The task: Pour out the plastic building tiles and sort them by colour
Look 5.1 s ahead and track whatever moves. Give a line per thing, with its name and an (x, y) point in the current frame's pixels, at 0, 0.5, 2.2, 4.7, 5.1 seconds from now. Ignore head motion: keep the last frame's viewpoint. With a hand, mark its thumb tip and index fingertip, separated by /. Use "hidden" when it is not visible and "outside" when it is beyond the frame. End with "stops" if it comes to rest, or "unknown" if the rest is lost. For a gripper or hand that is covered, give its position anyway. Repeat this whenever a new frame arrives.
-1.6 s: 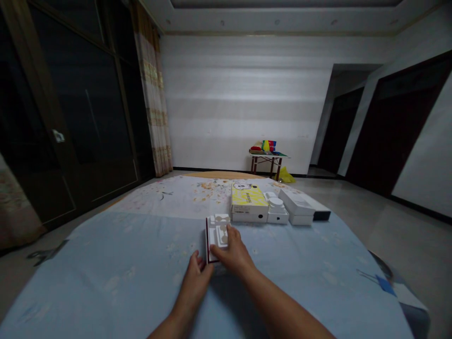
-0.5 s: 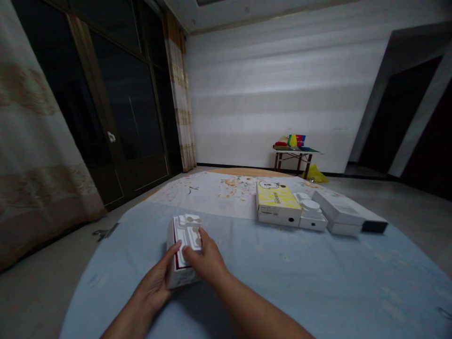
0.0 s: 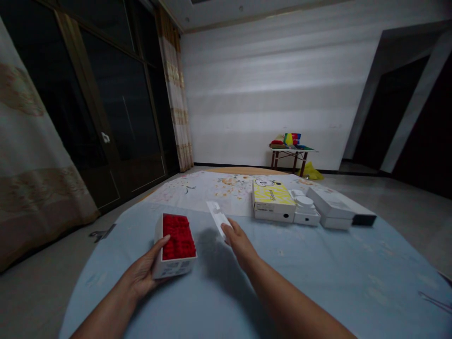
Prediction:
white vivo phone box base: (174, 252) (179, 227) (156, 218) (142, 224) (142, 224)
thin white moulded insert tray: (220, 220) (246, 232) (241, 233) (145, 216) (145, 216)
red plastic building tiles: (177, 236) (189, 229) (221, 251) stops
left hand: (174, 240)/(178, 239) (185, 236)/(179, 226) (178, 206)/(174, 204) (192, 216)/(180, 205) (214, 234)/(210, 218)
right hand: (223, 224)/(222, 219) (252, 239)/(252, 229) (246, 244)/(250, 225) (286, 214)/(284, 196) (285, 214)/(277, 199)

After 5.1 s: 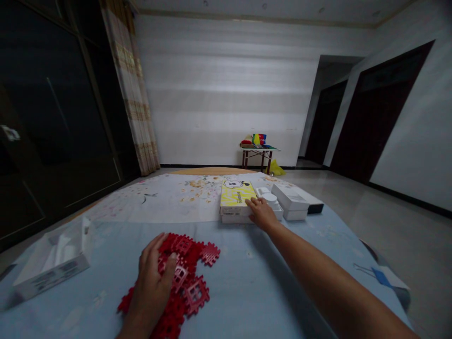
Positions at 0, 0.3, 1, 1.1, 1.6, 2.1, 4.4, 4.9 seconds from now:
yellow patterned box lid: (238, 196) (238, 211) (271, 194) (271, 195) (271, 200) (265, 209) (243, 206) (239, 211)
wide white box with brown interior: (238, 218) (239, 241) (247, 244) (247, 244) (245, 249) (148, 232) (149, 207) (133, 197)
grey plastic building tiles: hidden hidden (235, 227) (235, 227) (229, 225) (149, 223) (198, 274) (198, 274)
left hand: (172, 255)/(167, 235) (180, 258)/(176, 238) (232, 245)/(233, 258) (235, 253)/(235, 258) (227, 249)/(230, 259) (123, 240)/(99, 223) (109, 229)/(94, 222) (111, 194)/(116, 200)
right hand: (253, 215)/(245, 200) (262, 238)/(249, 219) (287, 232)/(287, 215) (285, 234)/(284, 218) (289, 236)/(281, 222) (283, 238)/(277, 225) (263, 242)/(266, 215) (256, 247)/(260, 223)

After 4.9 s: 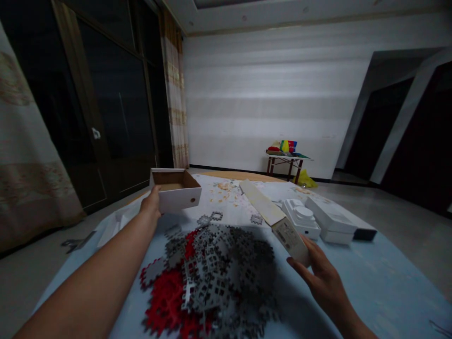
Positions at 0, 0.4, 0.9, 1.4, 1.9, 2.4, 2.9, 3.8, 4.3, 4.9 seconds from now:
yellow patterned box lid: (274, 219) (266, 219) (181, 189) (164, 194) stops
wide white box with brown interior: (175, 190) (171, 203) (169, 214) stops
white phone box with black picture: (302, 228) (302, 228) (302, 228) (302, 228) (292, 219) (289, 222) (258, 233) (213, 234) (198, 231) (186, 223)
deep white moulded insert tray: (299, 212) (299, 212) (299, 212) (299, 212) (294, 206) (298, 210) (274, 217) (265, 224) stops
blue plastic building tiles: hidden hidden hidden hidden hidden (288, 210) (262, 218) (246, 247) (233, 255) (233, 255)
left hand: (163, 186)/(165, 192) (159, 198)/(158, 196) (141, 239)/(139, 226) (149, 239)/(148, 227) (162, 241)/(164, 229) (161, 241)/(164, 232) (224, 237)/(222, 230) (221, 232)/(219, 226) (210, 224)/(199, 212) (201, 229)/(171, 199)
right hand: (292, 262)/(296, 236) (287, 260)/(290, 235) (193, 209)/(193, 190) (204, 213)/(206, 197) (287, 216)/(302, 205) (291, 223)/(309, 212) (280, 241)/(287, 222) (280, 235)/(272, 234) (278, 237)/(273, 234) (274, 245)/(276, 226)

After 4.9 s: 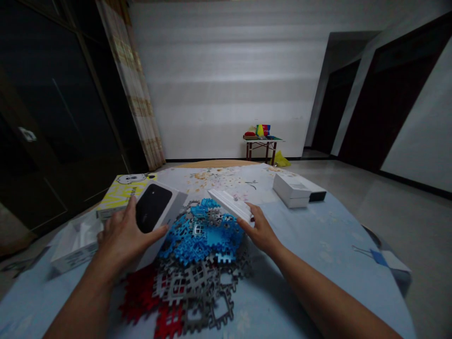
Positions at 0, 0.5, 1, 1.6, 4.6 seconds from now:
white phone box with black picture: (155, 218) (126, 216) (180, 217) (169, 229) (75, 239)
deep white moulded insert tray: (232, 205) (228, 205) (209, 196) (189, 206) (72, 223)
plain white box base: (295, 201) (295, 201) (295, 201) (295, 201) (285, 197)
left hand: (167, 220)/(131, 197) (108, 215)/(120, 205) (177, 213)/(186, 204) (166, 215)/(180, 206) (135, 227)/(136, 215)
right hand: (240, 221)/(243, 205) (241, 223)/(244, 202) (219, 219)/(227, 193) (199, 208)/(198, 199) (286, 194)/(305, 186)

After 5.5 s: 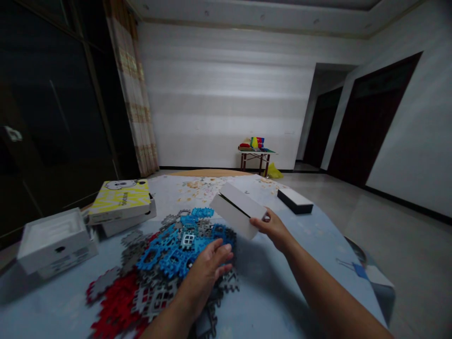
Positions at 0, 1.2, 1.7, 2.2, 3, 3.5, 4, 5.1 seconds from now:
plain white box base: (233, 218) (169, 221) (166, 217) (163, 213) (165, 233) (154, 244) (150, 247) (133, 229)
plain white box lid: (244, 202) (228, 199) (229, 200) (225, 193) (202, 214) (189, 212) (183, 212) (170, 206)
lime green plastic building tiles: hidden (186, 217) (195, 249) stops
left hand: (228, 244)/(226, 240) (165, 227)/(171, 222) unknown
right hand: (252, 219)/(254, 209) (242, 208)/(241, 208) (241, 211)/(240, 209) (238, 215)/(243, 197) (226, 218)/(212, 224) (215, 206)/(205, 230) (201, 206)/(203, 221) (185, 201)/(187, 199)

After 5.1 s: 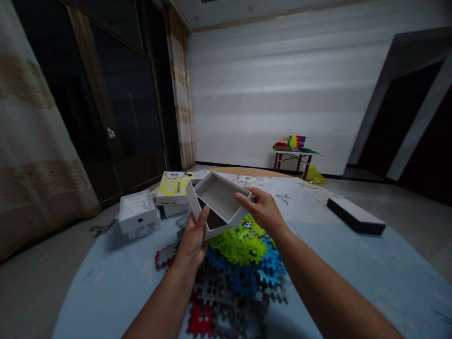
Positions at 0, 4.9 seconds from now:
plain white box base: (203, 215) (176, 194)
plain white box lid: (223, 198) (175, 179)
left hand: (210, 208)/(206, 200) (238, 272)/(251, 259)
right hand: (238, 195)/(236, 194) (341, 222)/(361, 216)

